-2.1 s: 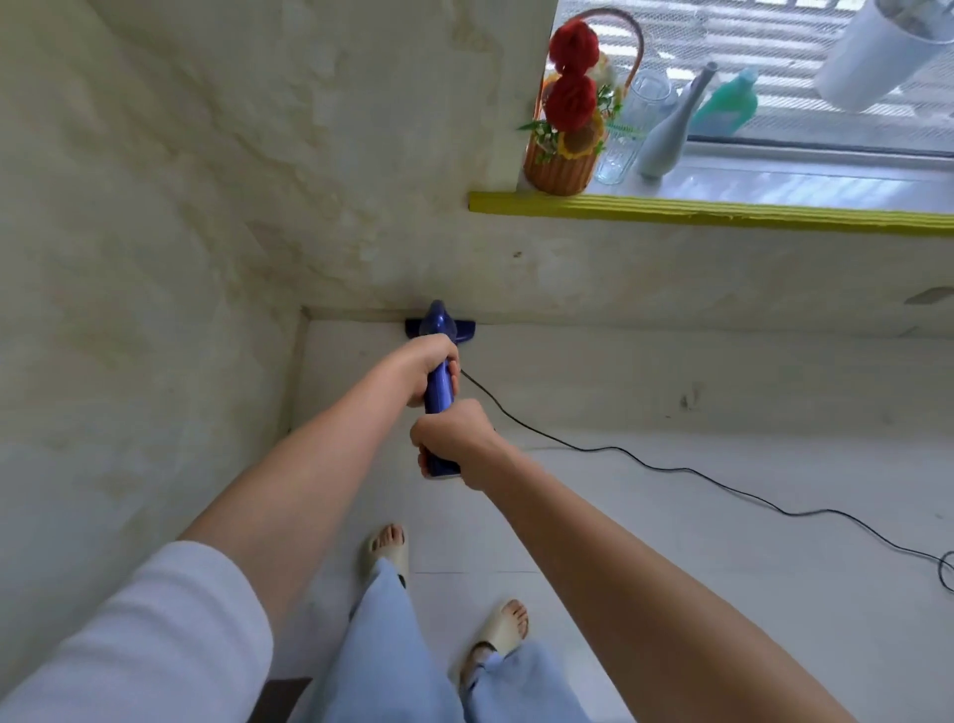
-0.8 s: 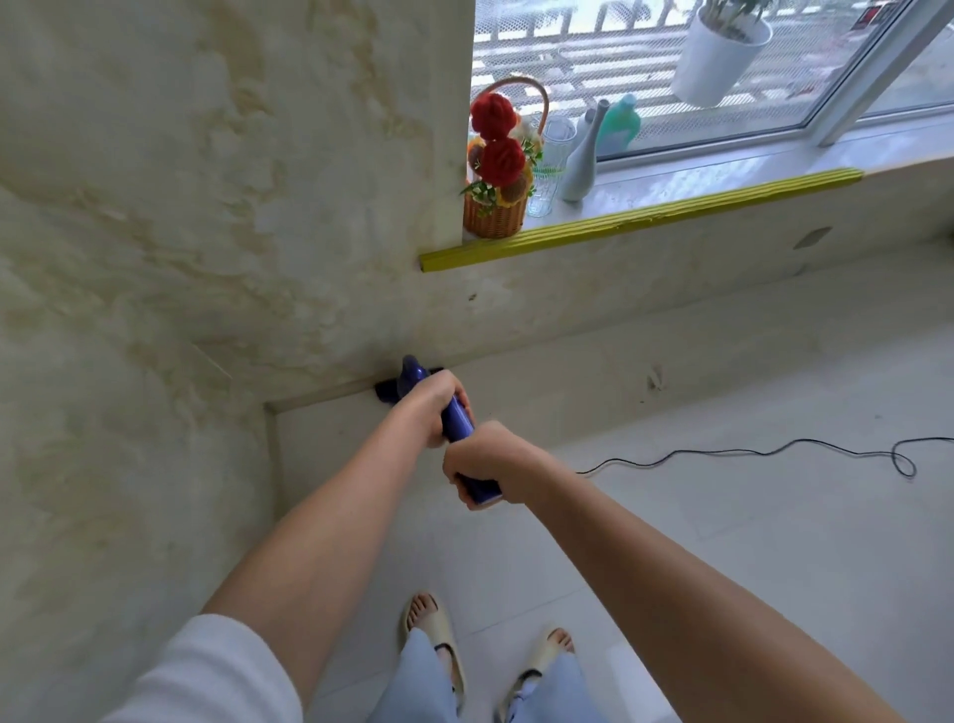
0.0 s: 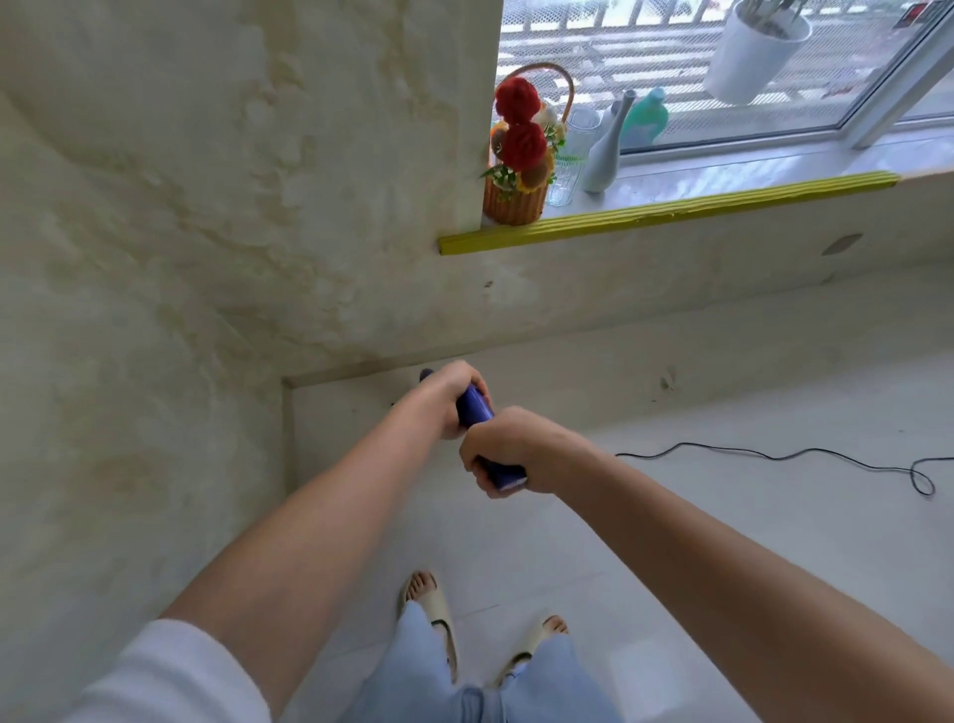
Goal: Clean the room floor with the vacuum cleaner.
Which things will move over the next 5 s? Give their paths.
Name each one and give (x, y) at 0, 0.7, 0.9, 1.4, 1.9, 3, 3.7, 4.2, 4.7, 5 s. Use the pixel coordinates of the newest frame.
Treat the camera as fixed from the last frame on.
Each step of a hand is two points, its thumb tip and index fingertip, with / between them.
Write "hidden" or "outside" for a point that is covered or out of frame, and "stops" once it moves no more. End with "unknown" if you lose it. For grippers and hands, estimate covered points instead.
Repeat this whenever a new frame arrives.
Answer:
blue corded stick vacuum cleaner: (471, 405) (457, 394) (457, 394) (458, 392) (397, 467) (324, 454) (316, 433) (329, 453) (315, 452) (255, 438)
left hand: (478, 395)/(476, 395) (463, 387)/(464, 386) (464, 386)/(466, 382) (466, 385)/(468, 378) (411, 450)/(406, 447) (351, 430)/(345, 426) (340, 418)/(333, 412) (351, 437)/(350, 433) (338, 437)/(335, 435) (290, 422)/(282, 415)
right hand: (477, 461)/(473, 443) (459, 452)/(456, 433) (457, 449)/(453, 430) (454, 448)/(453, 432) (392, 539)/(387, 520) (301, 522)/(307, 501) (295, 501)/(299, 479) (310, 526)/(311, 502) (294, 529)/(301, 503) (222, 510)/(235, 486)

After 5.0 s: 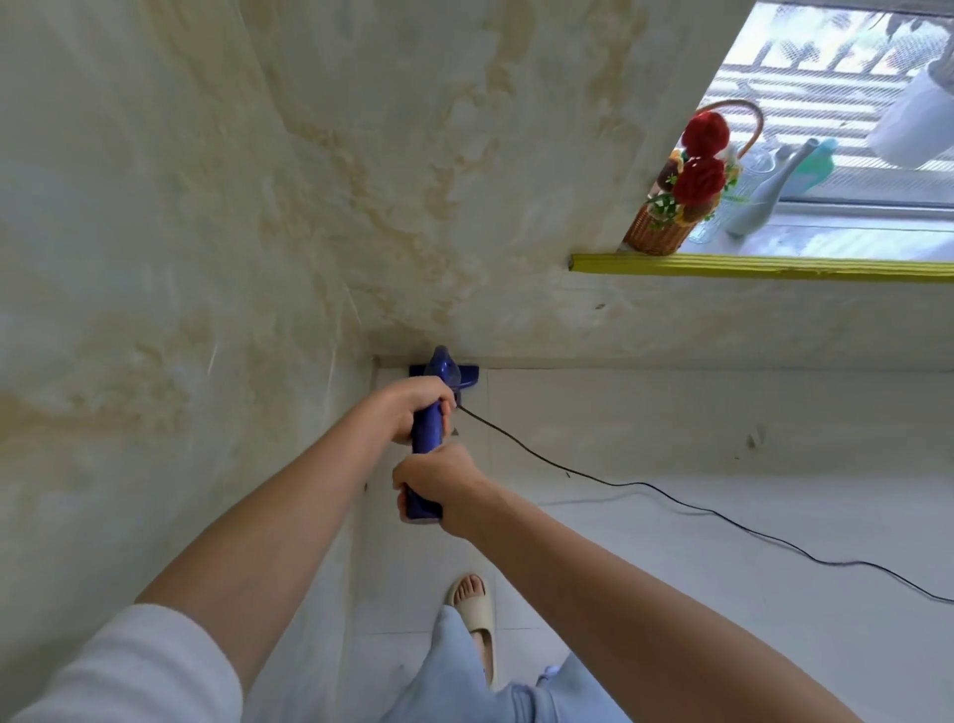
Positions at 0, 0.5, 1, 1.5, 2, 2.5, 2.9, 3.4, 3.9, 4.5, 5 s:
blue corded stick vacuum cleaner: (428, 423) (417, 415) (426, 385) (427, 407) (403, 384) (368, 411) (351, 403) (340, 414) (418, 445) (367, 410) (431, 394)
left hand: (451, 414)/(450, 406) (438, 406)/(436, 396) (448, 378)/(447, 367) (452, 397)/(451, 389) (433, 376)/(427, 369) (392, 402)/(387, 392) (379, 393)/(374, 383) (369, 402)/(365, 396) (436, 434)/(437, 433) (391, 397)/(384, 388) (438, 380)/(444, 379)
right hand: (400, 487)/(410, 466) (390, 476)/(399, 453) (402, 439)/(407, 416) (402, 470)/(408, 444) (376, 437)/(377, 420) (342, 475)/(348, 453) (326, 464)/(330, 442) (317, 478)/(321, 455) (387, 504)/(390, 486) (348, 473)/(352, 443) (438, 454)/(437, 434)

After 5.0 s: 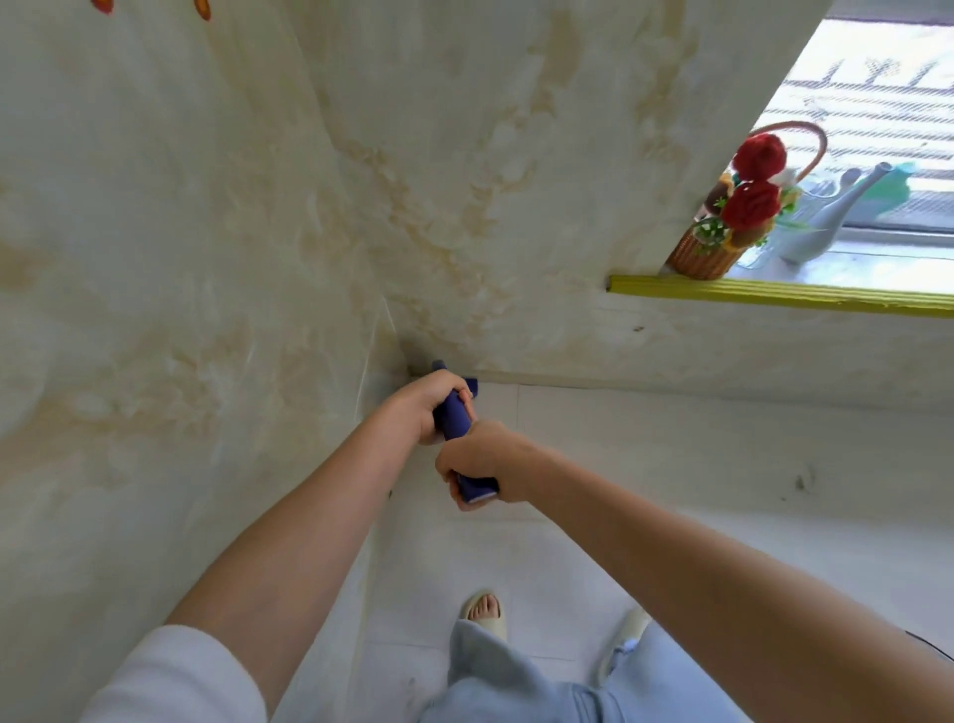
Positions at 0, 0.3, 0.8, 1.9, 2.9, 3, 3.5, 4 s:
blue corded stick vacuum cleaner: (452, 414) (580, 384) (714, 332) (783, 288) (691, 265) (679, 269) (709, 228) (692, 257)
left hand: (462, 399)/(466, 400) (566, 373)/(576, 372) (685, 329)/(702, 324) (759, 285)/(773, 276) (673, 265)/(682, 259) (658, 267)/(669, 260) (684, 235)/(695, 221) (671, 257)/(682, 250)
right hand: (453, 476)/(453, 457) (625, 424)/(630, 424) (774, 329)/(757, 327) (832, 277)/(806, 281) (739, 252)/(720, 252) (727, 256)/(708, 257) (756, 209)/(735, 210) (740, 242)/(719, 245)

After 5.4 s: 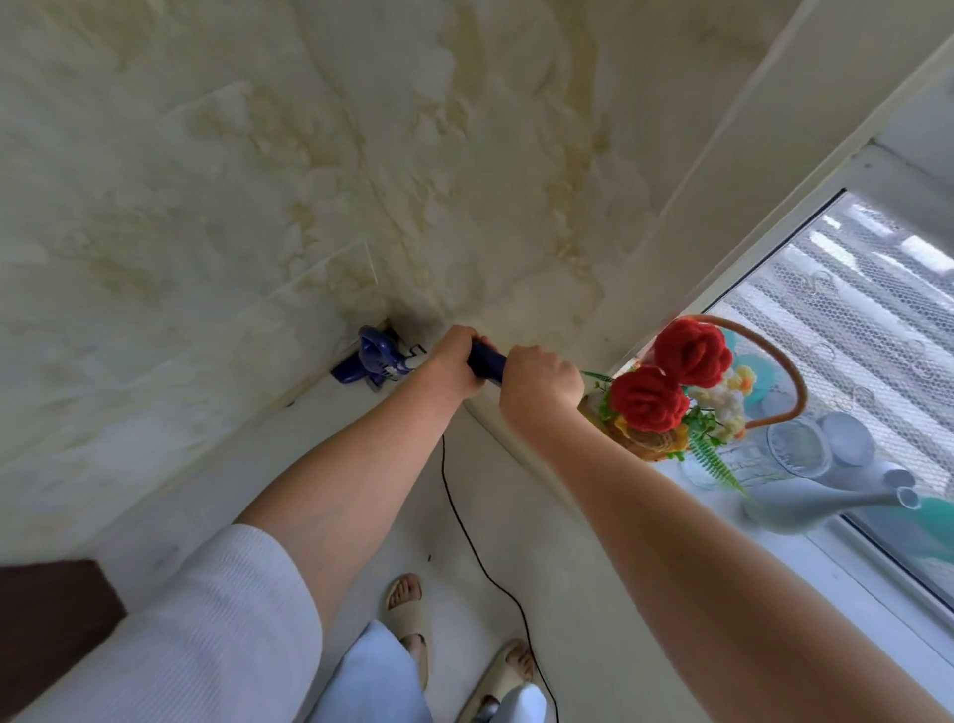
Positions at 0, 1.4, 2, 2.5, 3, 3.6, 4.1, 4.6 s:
blue corded stick vacuum cleaner: (480, 358) (340, 503) (290, 479) (355, 478) (315, 495) (307, 635) (243, 659) (72, 633)
left hand: (479, 351)/(474, 343) (340, 471)/(342, 483) (297, 446)/(285, 455) (338, 443)/(341, 445) (311, 467)/(310, 471) (316, 589)/(314, 608) (250, 616)/(240, 637) (118, 586)/(89, 610)
right hand: (526, 384)/(521, 370) (383, 548)/(377, 537) (332, 520)/(322, 522) (392, 541)/(379, 537) (350, 544)/(341, 539) (358, 702)/(350, 687) (286, 721)/(280, 700) (99, 695)/(75, 701)

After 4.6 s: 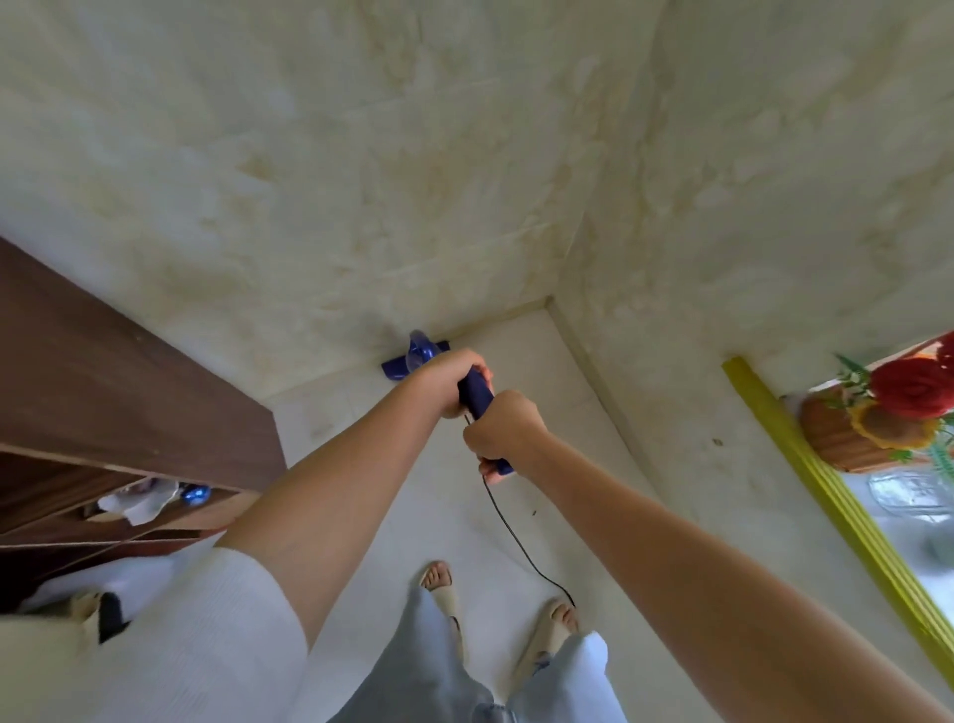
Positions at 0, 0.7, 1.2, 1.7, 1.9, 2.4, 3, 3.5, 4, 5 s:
blue corded stick vacuum cleaner: (473, 391) (501, 451) (487, 430) (483, 418) (481, 411) (499, 443) (463, 545) (405, 503) (327, 453) (340, 472)
left hand: (481, 380)/(481, 381) (504, 430)/(508, 435) (493, 413)/(496, 413) (489, 402)/(489, 401) (486, 399)/(488, 395) (499, 421)/(505, 429) (457, 517)/(471, 541) (429, 451)/(411, 467) (349, 431)/(344, 436) (349, 452)/(345, 457)
right hand: (495, 433)/(486, 429) (535, 502)/(524, 497) (510, 480)/(504, 468) (504, 468)/(501, 452) (503, 459)/(501, 449) (514, 492)/(513, 476) (490, 609)/(484, 599) (421, 567)/(415, 558) (335, 505)/(324, 495) (343, 527)/(343, 516)

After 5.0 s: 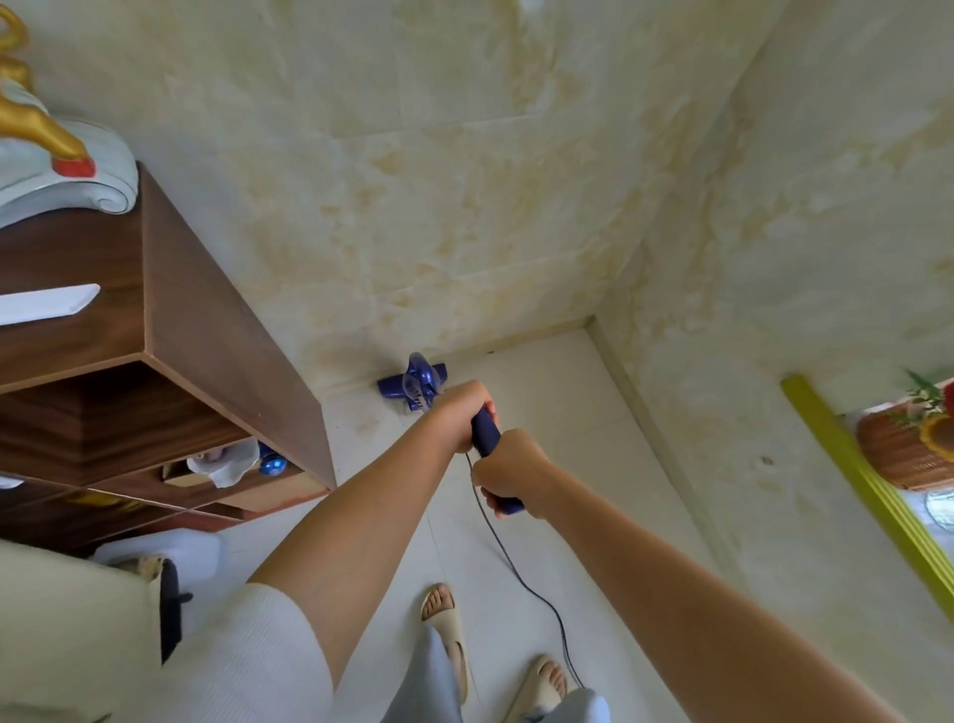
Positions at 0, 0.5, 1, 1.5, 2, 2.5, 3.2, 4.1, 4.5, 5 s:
blue corded stick vacuum cleaner: (483, 428) (505, 548) (426, 595) (318, 543) (315, 497) (302, 477) (397, 642) (415, 692) (336, 586) (301, 513)
left hand: (482, 414)/(488, 415) (498, 504)/(506, 521) (430, 557)/(433, 571) (334, 514)/(329, 528) (331, 473)/(330, 484) (325, 451)/(320, 460) (407, 591)/(402, 612) (425, 626)/(429, 653) (357, 545)/(353, 559) (324, 485)/(312, 493)
right hand: (491, 475)/(487, 466) (522, 617)/(517, 598) (440, 676)/(436, 653) (307, 619)/(312, 594) (306, 560)/(308, 541) (293, 536)/(293, 524) outside outside (340, 664)/(334, 655) (306, 576)/(297, 578)

